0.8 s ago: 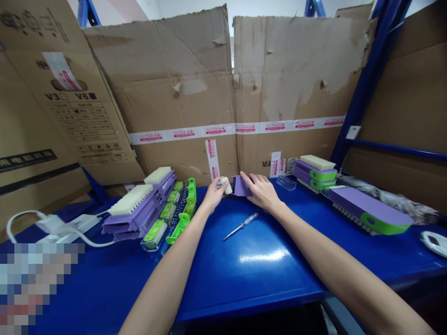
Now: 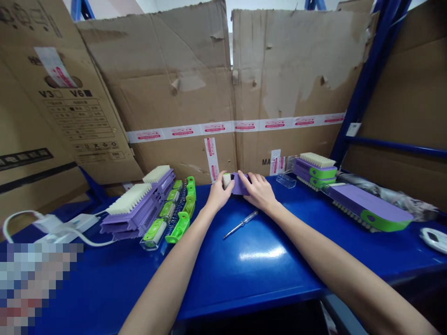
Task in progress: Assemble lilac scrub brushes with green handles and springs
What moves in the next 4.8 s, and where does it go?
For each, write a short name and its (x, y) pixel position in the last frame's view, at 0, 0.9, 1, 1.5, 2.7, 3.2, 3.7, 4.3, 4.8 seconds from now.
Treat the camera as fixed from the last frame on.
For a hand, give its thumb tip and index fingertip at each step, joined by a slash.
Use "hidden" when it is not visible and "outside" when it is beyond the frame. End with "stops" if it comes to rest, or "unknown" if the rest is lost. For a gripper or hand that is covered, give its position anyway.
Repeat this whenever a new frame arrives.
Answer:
lilac scrub brush body: (240, 184) (237, 188) (237, 188) (238, 185) (238, 182) (224, 190) (227, 192) stops
small white and green roller insert: (226, 181) (225, 189) (226, 188) (227, 184) (224, 180) (237, 186) (240, 193) stops
clear plastic cover: (286, 181) (286, 181) (286, 181) (286, 181) (286, 181) (281, 178) (260, 187) (243, 192) (243, 191)
left hand: (235, 182)/(228, 172) (229, 194)/(225, 182) (229, 194)/(226, 182) (228, 193)/(225, 174) (235, 184)/(224, 174) (230, 194)/(231, 178) (239, 201)/(229, 182) stops
right hand: (247, 192)/(240, 171) (245, 195)/(234, 175) (245, 195)/(235, 175) (246, 193)/(237, 172) (242, 193)/(242, 167) (280, 178)/(285, 175) (262, 181)/(265, 181) (242, 190)/(244, 184) (244, 187)/(244, 183)

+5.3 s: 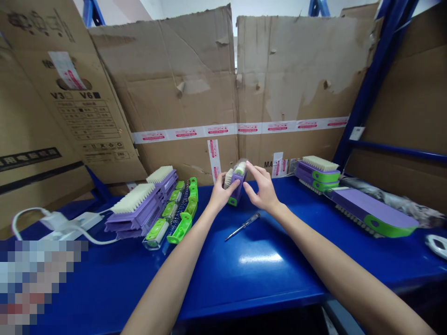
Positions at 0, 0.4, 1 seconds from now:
lilac scrub brush body: (234, 186) (239, 188) (247, 192)
left hand: (239, 180)/(231, 174) (242, 186)/(231, 165) (246, 186)/(236, 164)
right hand: (246, 183)/(246, 163) (247, 188)/(243, 165) (248, 179)/(257, 153)

